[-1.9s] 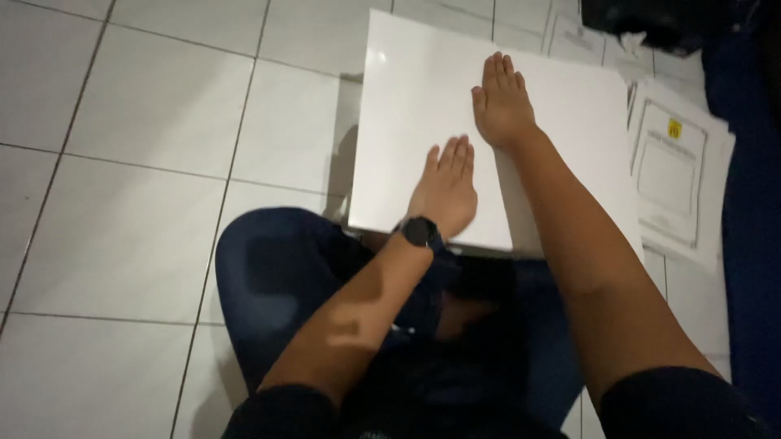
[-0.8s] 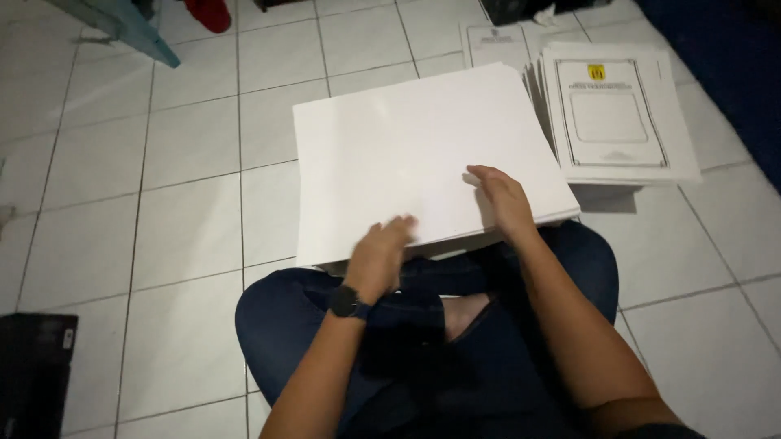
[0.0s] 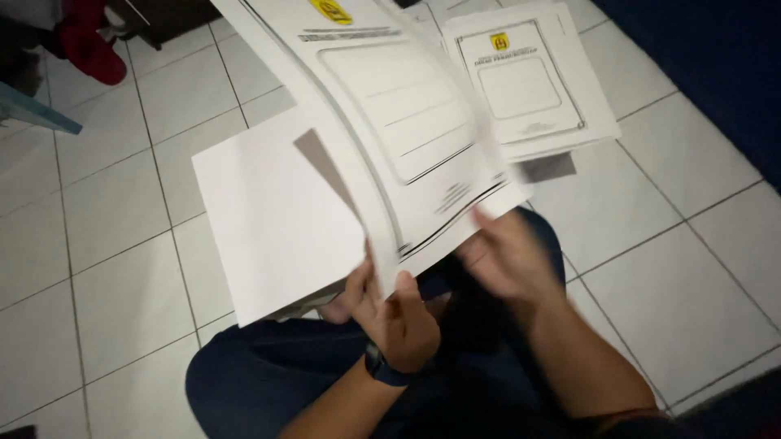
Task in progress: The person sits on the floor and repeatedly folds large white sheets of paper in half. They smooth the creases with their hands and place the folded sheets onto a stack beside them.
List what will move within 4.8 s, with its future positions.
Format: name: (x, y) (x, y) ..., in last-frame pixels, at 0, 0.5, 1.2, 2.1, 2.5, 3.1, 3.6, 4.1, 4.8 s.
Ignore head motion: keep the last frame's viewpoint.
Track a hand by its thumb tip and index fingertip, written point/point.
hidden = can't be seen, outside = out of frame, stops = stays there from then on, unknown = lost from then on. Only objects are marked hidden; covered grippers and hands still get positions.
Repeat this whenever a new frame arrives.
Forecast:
white printed folder sheet: (397, 122) (534, 85) stops
white printed folder sheet: (305, 213) (305, 213) (244, 241) (232, 250) (237, 249) (213, 277) (237, 245) (252, 240) (266, 224)
left hand: (399, 278)/(375, 259) (375, 231)/(370, 206) (361, 232)/(346, 204) (332, 235)/(331, 206) (320, 232)/(313, 204) (274, 222)/(257, 202) (321, 243)/(308, 216) (311, 245)/(302, 218) (305, 238)/(301, 212)
right hand: (471, 210)/(457, 185) (566, 132)/(571, 125) (473, 186)/(483, 182) (466, 178)/(463, 134) (404, 207)/(425, 182) (338, 279)/(332, 264) (306, 208)/(306, 175) (307, 203)/(312, 174) (315, 201)/(315, 169)

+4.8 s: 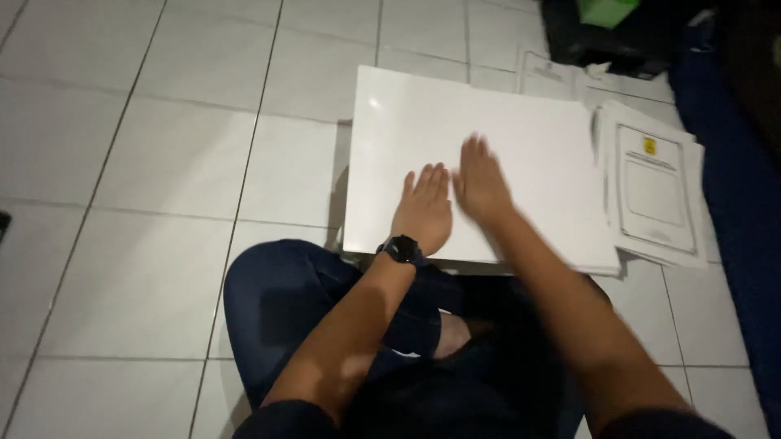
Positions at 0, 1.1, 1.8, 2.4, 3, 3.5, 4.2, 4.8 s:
white printed folder sheet: (421, 166) (457, 178) (669, 186) (657, 193) stops
white printed folder sheet: hidden hidden (536, 182) (536, 182) (513, 182) (498, 181) (444, 176) (431, 170)
left hand: (445, 199)/(446, 174) (453, 266)/(471, 245) (575, 253)/(582, 219) (517, 229)/(503, 190) (509, 228)/(499, 195) (474, 212)/(485, 180) (412, 185)/(411, 160) (453, 207)/(450, 178)
right hand: (455, 172)/(466, 145) (581, 247)/(568, 226) (689, 261)/(729, 269) (686, 257)/(708, 273) (627, 243)/(645, 227) (561, 222)/(538, 211) (467, 250)/(472, 249) (460, 170)/(469, 145)

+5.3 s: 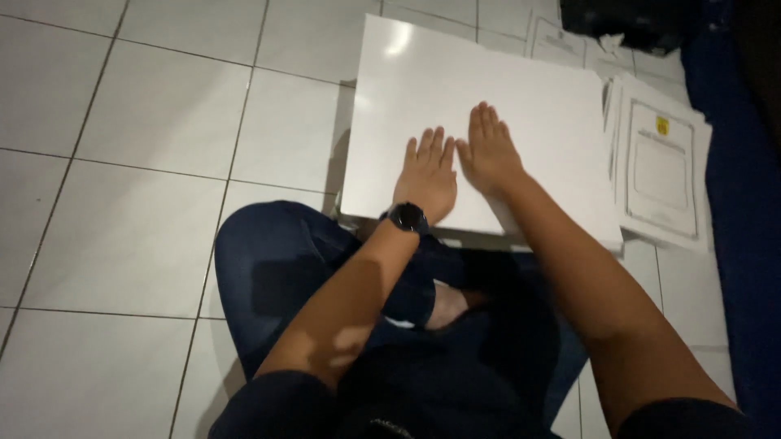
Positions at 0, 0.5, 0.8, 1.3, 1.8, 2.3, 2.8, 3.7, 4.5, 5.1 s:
white printed folder sheet: (427, 128) (428, 133) (441, 128) (458, 139) (555, 143) (765, 176) (655, 162) (670, 167) stops
white printed folder sheet: hidden hidden hidden hidden (492, 140) (492, 140) (492, 140) (492, 129) (460, 126) (456, 121)
left hand: (453, 169)/(452, 140) (446, 165)/(449, 137) (456, 181)/(454, 140) (446, 225)/(463, 194) (544, 265)/(536, 223) (692, 267)/(689, 209) (546, 213)/(536, 172) (521, 204)/(518, 158) (462, 143)/(479, 147) (412, 116)/(440, 147)
right hand: (459, 138)/(474, 112) (460, 86)/(474, 65) (454, 205)/(472, 170) (527, 200)/(537, 181) (570, 240)/(549, 232) (719, 246)/(711, 227) (694, 221)/(703, 227) (635, 207)/(650, 192) (503, 187)/(488, 176) (470, 222)/(491, 169)

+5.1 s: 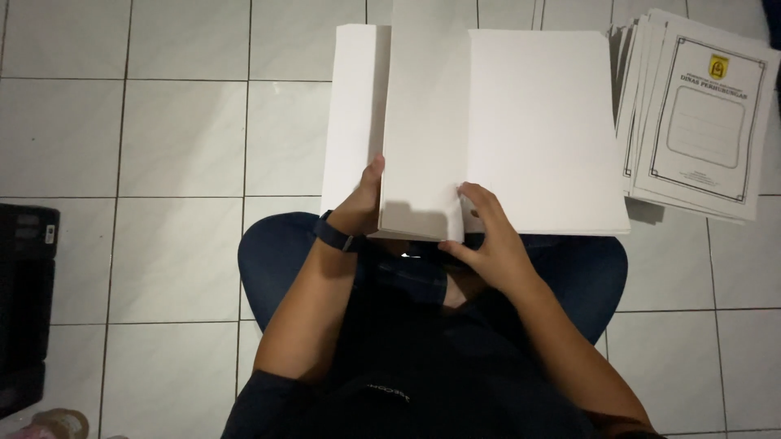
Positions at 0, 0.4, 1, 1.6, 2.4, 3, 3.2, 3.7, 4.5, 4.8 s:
white printed folder sheet: (433, 128) (487, 119) (474, 131) (462, 133) (463, 132) (463, 142) (464, 97) (529, 164) (724, 122) (724, 122)
left hand: (373, 148)/(412, 167) (379, 168)/(389, 160) (443, 182)/(437, 143) (433, 183)/(433, 150) (438, 179)/(437, 147) (451, 236)/(463, 205) (420, 221)/(408, 176) (442, 219)/(436, 194) (517, 234)/(517, 183) (495, 221)/(493, 189)
right hand: (443, 245)/(461, 187) (503, 243)/(536, 206) (498, 214)/(509, 175) (446, 124)/(460, 90) (456, 132)/(463, 98) (547, 176)/(563, 155) (564, 201)/(567, 175) (628, 282)/(591, 235) outside (610, 214)/(626, 212)

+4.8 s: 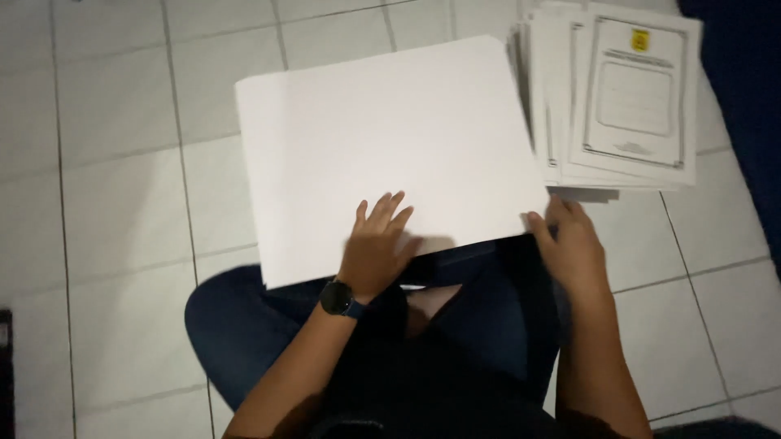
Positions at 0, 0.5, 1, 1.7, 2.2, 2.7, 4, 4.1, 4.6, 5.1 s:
white printed folder sheet: (390, 159) (392, 154) (352, 167) (348, 159) (345, 164) (350, 165) (446, 119) (483, 112) (682, 75) (625, 98)
left hand: (421, 241)/(413, 210) (404, 245)/(404, 232) (365, 250)/(362, 234) (369, 199)/(364, 166) (357, 195)/(349, 163) (354, 196)/(347, 162) (402, 293)/(341, 256) (439, 273)/(386, 242) (485, 284)/(504, 258) (479, 303)/(465, 289)
right hand: (527, 213)/(547, 205) (537, 201)/(552, 178) (375, 282)/(379, 227) (386, 218)/(384, 191) (367, 174)/(377, 139) (344, 104)/(353, 72) (469, 261)/(426, 285) (531, 229)/(496, 229) (681, 177)/(718, 153) (613, 204)/(613, 198)

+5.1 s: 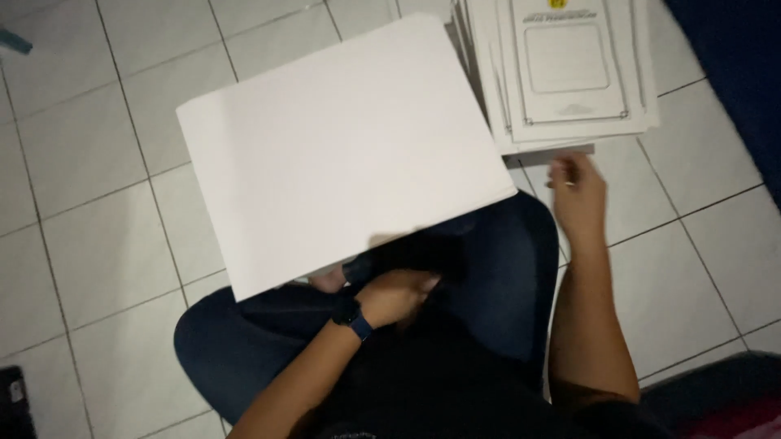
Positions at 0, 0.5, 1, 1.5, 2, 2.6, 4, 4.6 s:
white printed folder sheet: (344, 152) (344, 152) (327, 155) (329, 157) (341, 152) (318, 161) stops
left hand: (441, 288)/(430, 277) (375, 215)/(375, 217) (379, 232)/(366, 223) (380, 226)/(371, 221) (359, 217)/(360, 225) (280, 201)/(292, 205) (310, 207)/(293, 177) (310, 205)/(295, 175)
right hand: (560, 167)/(561, 161) (479, 178)/(500, 165) (453, 180)/(430, 169) (426, 193)/(435, 137) (420, 175)/(437, 134) (328, 222)/(333, 198) (283, 135)/(285, 101) (333, 240)/(334, 199)

